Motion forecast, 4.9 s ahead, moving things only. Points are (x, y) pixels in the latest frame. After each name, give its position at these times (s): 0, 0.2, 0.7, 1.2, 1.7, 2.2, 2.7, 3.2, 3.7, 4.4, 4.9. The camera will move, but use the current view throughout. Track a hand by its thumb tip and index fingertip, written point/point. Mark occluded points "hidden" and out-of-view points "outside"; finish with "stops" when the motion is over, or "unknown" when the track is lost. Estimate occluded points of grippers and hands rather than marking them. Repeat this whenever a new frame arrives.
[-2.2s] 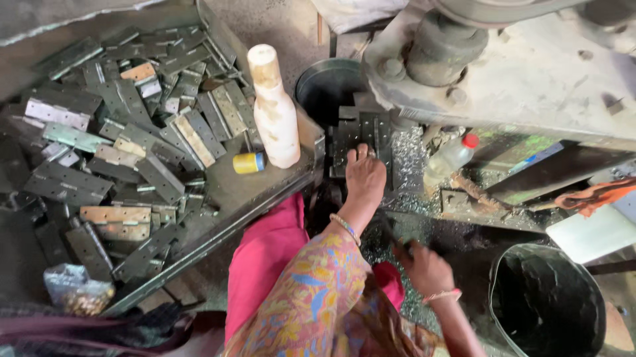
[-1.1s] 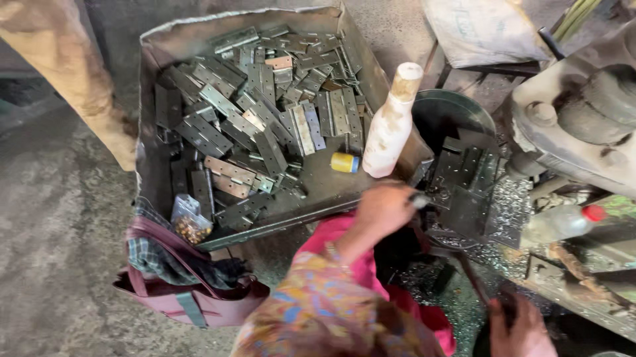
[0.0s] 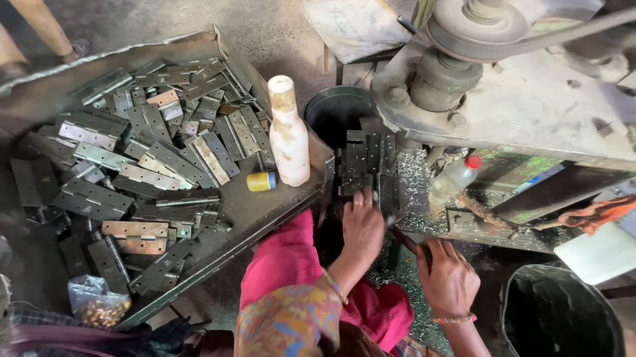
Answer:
bent metal lever handle: (405, 241) (405, 245) (394, 266) (394, 271) (396, 265) (397, 259) (398, 262) (397, 236) (392, 265) stops
dark steel hinge: (380, 196) (380, 196) (367, 182) (370, 174) (374, 161) (374, 155) (397, 185) (375, 195) (373, 173) (369, 168) (371, 159)
left hand: (383, 217)/(375, 199) (385, 222)/(375, 205) (370, 213)/(368, 208) (371, 206)/(367, 203) (373, 186)/(371, 175) (373, 183)/(369, 177) (399, 202)/(404, 193) (379, 213)/(371, 204) (375, 201)/(370, 195) (366, 201)/(364, 198) (368, 185)/(365, 180)
right hand: (419, 247)/(428, 246) (412, 260)/(425, 253) (400, 287)/(407, 287) (401, 288)/(407, 290) (403, 283)/(413, 289) (405, 268)/(414, 258) (410, 252)/(420, 244) (403, 239)/(413, 230) (392, 279)/(403, 279) (394, 285)/(401, 284) (398, 282)/(406, 281)

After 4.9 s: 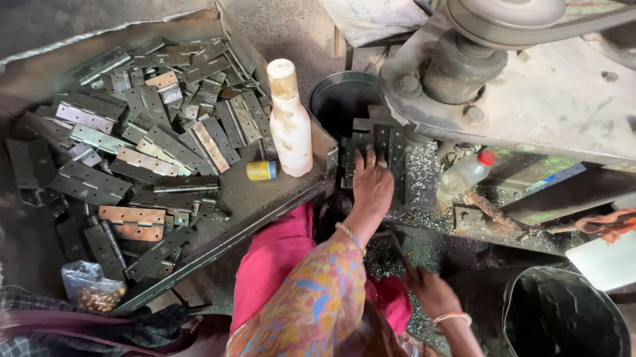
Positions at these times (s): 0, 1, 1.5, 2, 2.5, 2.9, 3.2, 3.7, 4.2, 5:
bent metal lever handle: (403, 258) (409, 229) (406, 231) (431, 225) (412, 237) (400, 262) (408, 246) (404, 248) (400, 264) (423, 246)
dark steel hinge: (187, 184) (193, 177) (222, 171) (382, 232) (392, 188) (386, 168) (390, 155) (395, 146) (393, 138) (419, 161)
left hand: (382, 176)/(379, 171) (201, 176)/(210, 163) (230, 176)/(233, 170) (379, 223)/(377, 216) (390, 218)/(382, 206) (384, 200)/(381, 190) (385, 194)/(383, 183) (389, 184)/(388, 179) (389, 164)/(386, 153) (412, 180)/(411, 174)
right hand: (408, 276)/(417, 275) (436, 227)/(449, 228) (422, 234)/(432, 227) (386, 243)/(389, 221) (417, 250)/(426, 237) (400, 279)/(409, 276) (418, 276)/(422, 274) (414, 273)/(419, 272) (404, 273)/(413, 275) (438, 225)/(448, 219)

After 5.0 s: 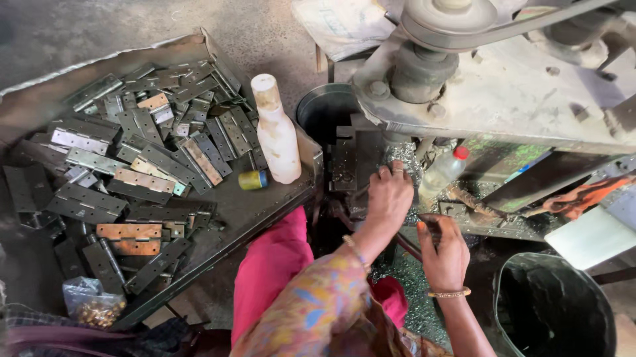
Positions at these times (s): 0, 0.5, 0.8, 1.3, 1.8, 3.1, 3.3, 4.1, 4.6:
bent metal lever handle: (407, 245) (392, 238) (390, 264) (394, 261) (396, 251) (394, 230) (394, 233) (392, 244) (393, 264)
dark steel hinge: (397, 167) (369, 182) (364, 179) (367, 167) (372, 150) (368, 147) (368, 147) (368, 147) hidden
dark steel hinge: hidden hidden hidden hidden hidden (235, 187) (231, 190) (371, 182) (369, 169)
left hand: (394, 185)/(393, 180) (371, 203)/(365, 193) (369, 209)/(365, 200) (369, 196)/(366, 187) (371, 191)/(367, 186) (230, 205)/(225, 198) (216, 194)/(205, 191) (369, 205)/(366, 201) (374, 199)/(368, 185)
right hand: (419, 224)/(427, 218) (407, 244)/(419, 237) (394, 282)/(404, 284) (396, 279)/(403, 279) (404, 275)/(414, 278) (413, 228)/(428, 221) (406, 232)/(418, 224) (402, 260)/(411, 259) (397, 274)/(404, 280)

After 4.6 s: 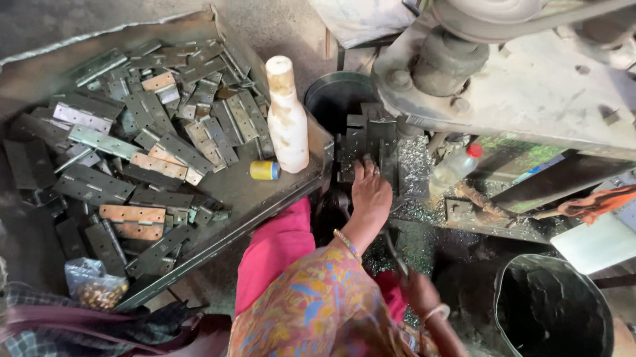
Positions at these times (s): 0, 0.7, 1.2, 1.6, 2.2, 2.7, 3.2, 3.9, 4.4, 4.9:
bent metal lever handle: (395, 255) (399, 248) (402, 242) (411, 245) (400, 240) (401, 244) (394, 246) (394, 255) (399, 250) (395, 256)
dark steel hinge: (379, 159) (385, 146) (380, 144) (406, 165) (382, 170) (382, 161) (381, 157) (380, 162) (385, 142) (386, 139)
left hand: (381, 190)/(376, 175) (381, 176)/(379, 166) (378, 184)/(377, 170) (410, 190)/(412, 181) (386, 193)/(379, 183) (384, 187)/(378, 177) (383, 190)/(374, 185) (374, 192)/(372, 185) (378, 182)/(375, 175) (366, 181)/(361, 166)
right hand: (398, 266)/(403, 271) (405, 274)/(415, 276) (419, 241)/(434, 226) (430, 223)/(445, 211) (414, 254)/(420, 252) (413, 252)/(420, 258) (405, 255)/(406, 271) (399, 266)/(405, 273) (408, 265)/(408, 267) (409, 266)/(422, 258)

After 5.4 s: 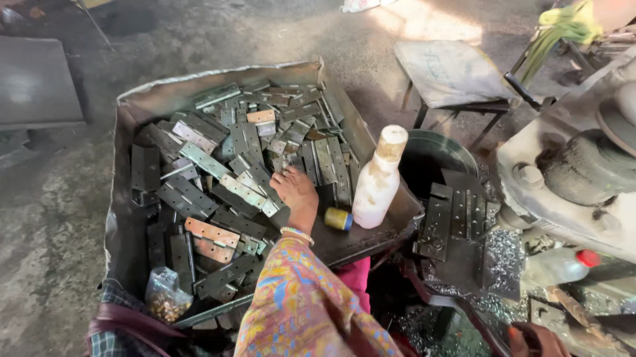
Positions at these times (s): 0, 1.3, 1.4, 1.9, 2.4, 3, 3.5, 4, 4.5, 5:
bent metal lever handle: (479, 324) (476, 332) (477, 326) (471, 323) (447, 334) (452, 332) (449, 342) (445, 343) (484, 339) (483, 340)
gray steel hinge: (290, 169) (299, 218) (340, 237) (451, 261) (451, 241) (458, 226) (459, 219) (460, 211) (453, 280) (454, 266)
left hand: (296, 176)/(285, 168) (287, 215)/(282, 209) (328, 235)/(326, 222) (448, 296)/(438, 278) (435, 282)/(433, 277) (443, 270)/(441, 263) (448, 260)/(447, 252) (450, 236)/(446, 226) (437, 294)/(445, 283) (456, 281)/(446, 271)
right hand: (512, 324)/(523, 324) (499, 331)/(504, 329) (497, 331)/(505, 331) (489, 325)/(497, 326) (459, 354)/outside (460, 356)/outside outside outside (507, 325)/(517, 319) (516, 332)/(519, 325)

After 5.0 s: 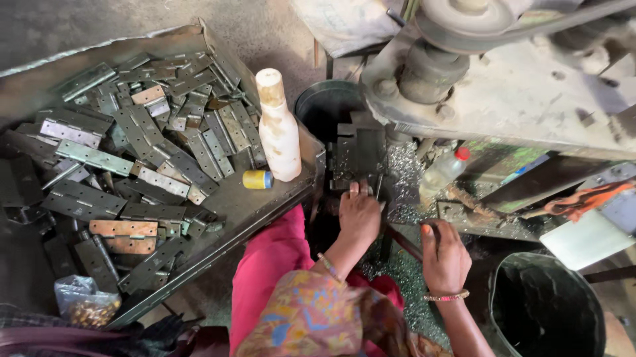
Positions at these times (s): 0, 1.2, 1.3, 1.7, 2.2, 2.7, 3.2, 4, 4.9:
bent metal lever handle: (403, 242) (393, 249) (393, 246) (393, 246) (392, 254) (402, 245) (400, 241) (395, 241) (392, 259)
gray steel hinge: (376, 190) (372, 171) (373, 164) (372, 151) (374, 143) (373, 144) (373, 144) (373, 144) hidden
gray steel hinge: hidden hidden (213, 152) (213, 152) (213, 152) (213, 152) (229, 147) (375, 189) (373, 166)
left hand: (381, 204)/(372, 198) (371, 201)/(369, 201) (375, 193)/(373, 194) (374, 185)/(372, 187) (370, 165)/(368, 164) (303, 192)/(296, 184) (232, 157)/(218, 158) (377, 210)/(373, 197) (372, 193)/(369, 182)
right hand: (425, 226)/(428, 221) (399, 265)/(407, 272) (401, 268)/(408, 272) (400, 269)/(408, 274) (400, 271)/(407, 272) (427, 244)/(437, 236) (422, 238)/(431, 230) (404, 241)/(416, 237) (391, 272)/(394, 271)

